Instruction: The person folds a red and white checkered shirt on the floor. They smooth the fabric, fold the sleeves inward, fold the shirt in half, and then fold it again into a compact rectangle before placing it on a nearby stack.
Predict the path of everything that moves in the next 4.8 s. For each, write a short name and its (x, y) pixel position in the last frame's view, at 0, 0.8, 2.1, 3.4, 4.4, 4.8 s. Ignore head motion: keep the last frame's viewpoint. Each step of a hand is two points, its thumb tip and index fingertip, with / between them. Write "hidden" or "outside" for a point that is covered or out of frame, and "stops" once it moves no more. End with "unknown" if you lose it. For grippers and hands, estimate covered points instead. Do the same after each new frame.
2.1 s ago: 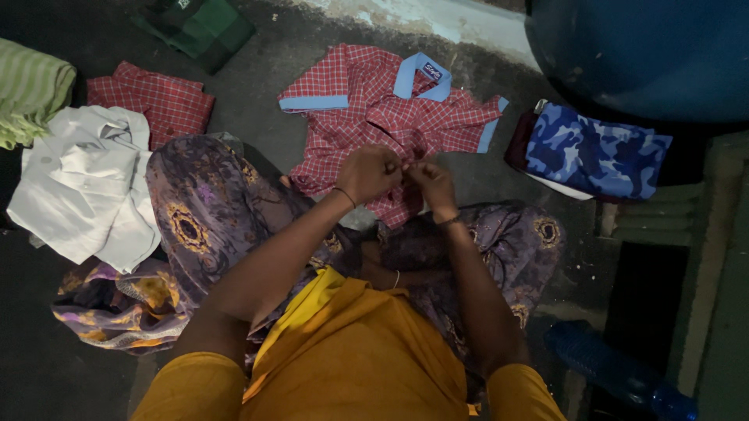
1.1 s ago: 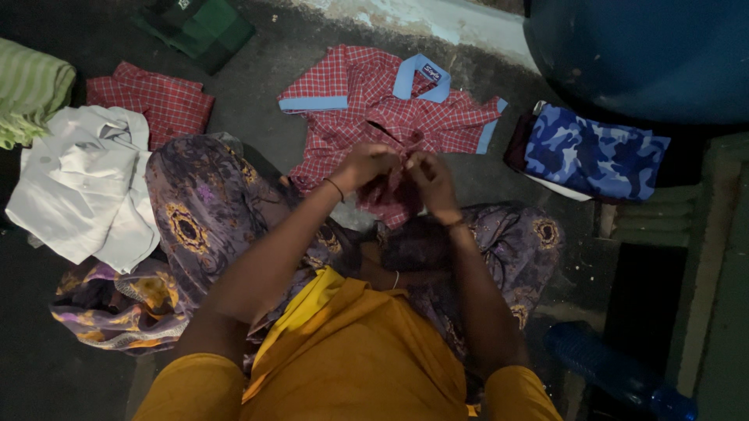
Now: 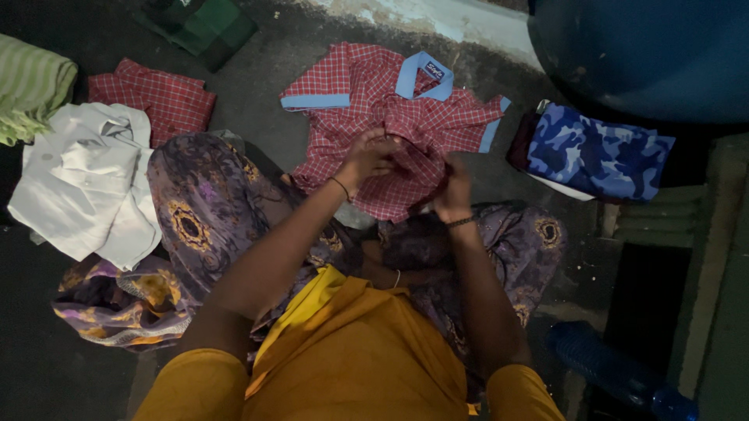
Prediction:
left hand: (374, 135)/(384, 133) (397, 143)/(394, 130) (403, 151)/(403, 147) (404, 159)/(407, 151) (403, 158)/(405, 151) (407, 163)/(409, 156)
right hand: (449, 152)/(434, 149) (417, 159)/(421, 160) (417, 160)/(413, 160) (415, 163)/(416, 164) (424, 164)/(419, 157) (418, 170)/(415, 166)

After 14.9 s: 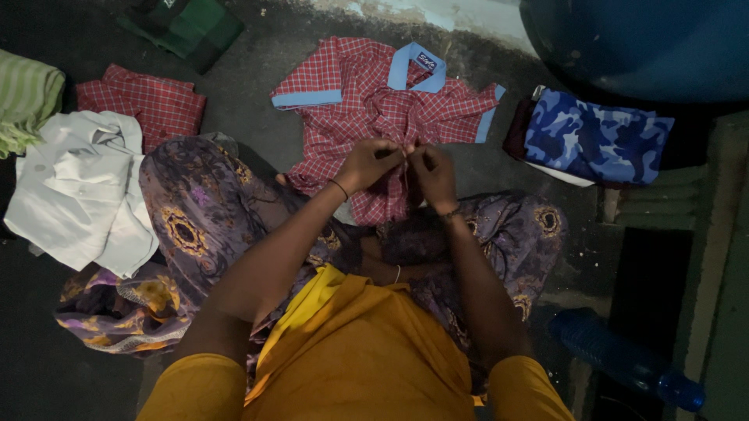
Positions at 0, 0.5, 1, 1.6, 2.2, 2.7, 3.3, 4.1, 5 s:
red checkered shirt with blue collar and cuffs: (384, 119) (384, 119) (384, 120) (389, 121) (388, 122) (390, 116) (411, 123) (353, 117) (328, 147)
left hand: (406, 155)/(400, 157) (402, 155)/(401, 160) (398, 154)/(398, 157) (374, 139)/(387, 123) (330, 134)/(312, 98) (351, 131)/(330, 97) (333, 136)/(328, 116) (224, 93)/(238, 90) (66, 146)/(75, 120)
right hand: (410, 150)/(411, 162) (408, 151)/(414, 159) (412, 153)/(412, 158) (434, 147)/(434, 144) (400, 157)/(422, 127) (396, 167)/(402, 152) (471, 149)/(472, 132) (402, 157)/(431, 143) (499, 200)/(496, 179)

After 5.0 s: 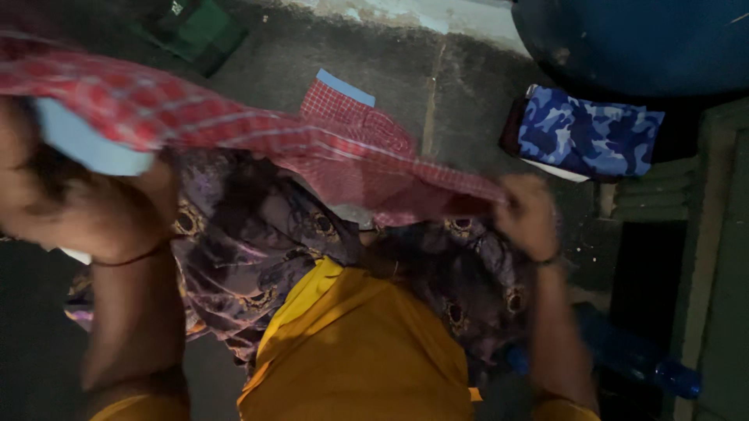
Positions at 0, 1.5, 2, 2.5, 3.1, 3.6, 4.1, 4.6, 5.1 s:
red checkered shirt with blue collar and cuffs: (322, 146) hidden (345, 143) (342, 149) (356, 127) (375, 123) stops
right hand: (493, 195)/(490, 174) (655, 67)/(647, 64) (540, 183)/(532, 172) (505, 168)/(508, 162) (450, 132)/(477, 113) (491, 137)/(510, 116) (421, 139)/(431, 112) (432, 142)/(442, 113) (434, 142)/(443, 116)

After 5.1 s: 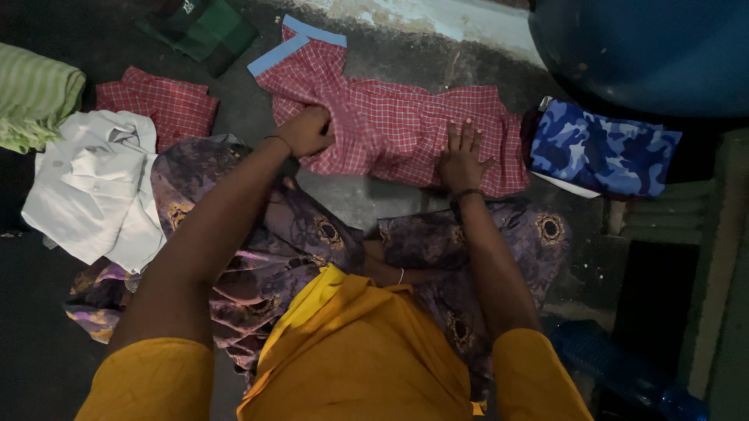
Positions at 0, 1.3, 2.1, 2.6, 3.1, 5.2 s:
red checkered shirt with blue collar and cuffs: (389, 129) (390, 132) (378, 129) (380, 133) (376, 135) (375, 26)
left hand: (327, 143)/(322, 129) (309, 147)/(312, 126) (217, 106)/(195, 89) (306, 154)/(312, 119) (273, 67)/(269, 70) unknown
right hand: (443, 149)/(453, 123) (448, 148)/(459, 122) (454, 145)/(469, 122) (454, 150)/(471, 125) (485, 131)/(490, 126) (554, 104)/(555, 92)

